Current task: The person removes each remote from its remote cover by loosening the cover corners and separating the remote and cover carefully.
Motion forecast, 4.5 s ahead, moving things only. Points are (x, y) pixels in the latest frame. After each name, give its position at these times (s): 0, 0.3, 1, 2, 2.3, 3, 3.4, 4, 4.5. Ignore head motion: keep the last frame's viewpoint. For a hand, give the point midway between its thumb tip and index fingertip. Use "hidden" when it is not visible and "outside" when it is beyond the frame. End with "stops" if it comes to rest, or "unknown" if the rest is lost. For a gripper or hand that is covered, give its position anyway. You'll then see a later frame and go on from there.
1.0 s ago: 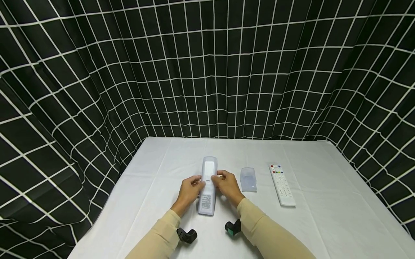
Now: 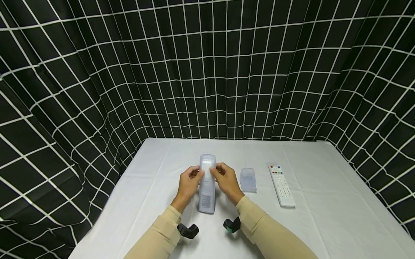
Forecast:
left hand: (207, 170) (206, 168) (205, 165) (207, 165) (207, 166) (207, 167) (207, 163) (204, 162) (203, 172)

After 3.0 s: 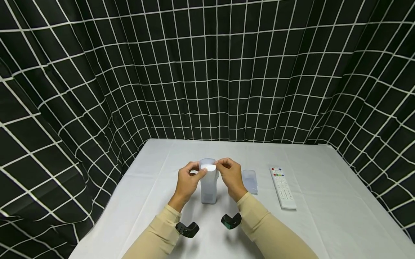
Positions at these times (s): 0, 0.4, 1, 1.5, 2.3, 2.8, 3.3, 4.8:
translucent silicone remote cover: (208, 181) (209, 181) (208, 182) (208, 187) (208, 189) (207, 191) (207, 192) (216, 191)
left hand: (209, 167) (210, 164) (206, 162) (205, 173) (202, 176) (201, 182) (202, 187) (212, 177)

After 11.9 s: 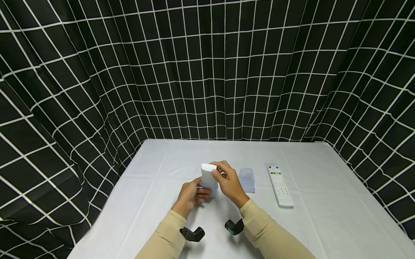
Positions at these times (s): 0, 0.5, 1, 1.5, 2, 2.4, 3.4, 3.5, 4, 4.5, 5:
white remote control: (209, 176) (209, 174) (208, 172) (209, 175) (210, 176) (211, 179) (210, 183) (210, 183) (210, 186) stops
translucent silicone remote cover: (208, 181) (206, 173) (205, 165) (205, 163) (207, 162) (206, 162) (205, 162) (205, 161) (202, 161) (199, 159) (196, 157)
left hand: (208, 180) (207, 174) (205, 168) (205, 166) (206, 165) (205, 161) (204, 158) (204, 158) (201, 157) (198, 155) (196, 153)
right hand: (214, 167) (218, 168) (219, 174) (218, 175) (218, 174) (218, 175) (217, 177) (217, 178) (217, 180) stops

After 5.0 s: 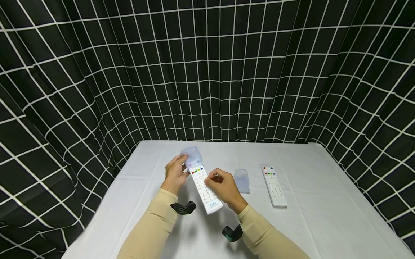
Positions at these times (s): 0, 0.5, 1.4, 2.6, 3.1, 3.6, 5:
white remote control: (204, 187) (204, 189) (207, 173) (210, 170) (212, 177) (212, 184) (213, 184)
translucent silicone remote cover: (192, 158) (188, 156) (185, 166) (183, 180) (182, 183) (183, 185) (181, 186)
left hand: (191, 154) (188, 153) (184, 161) (182, 176) (181, 177) (182, 180) (180, 181)
right hand: (210, 181) (210, 183) (214, 169) (217, 166) (218, 173) (218, 179) (218, 182)

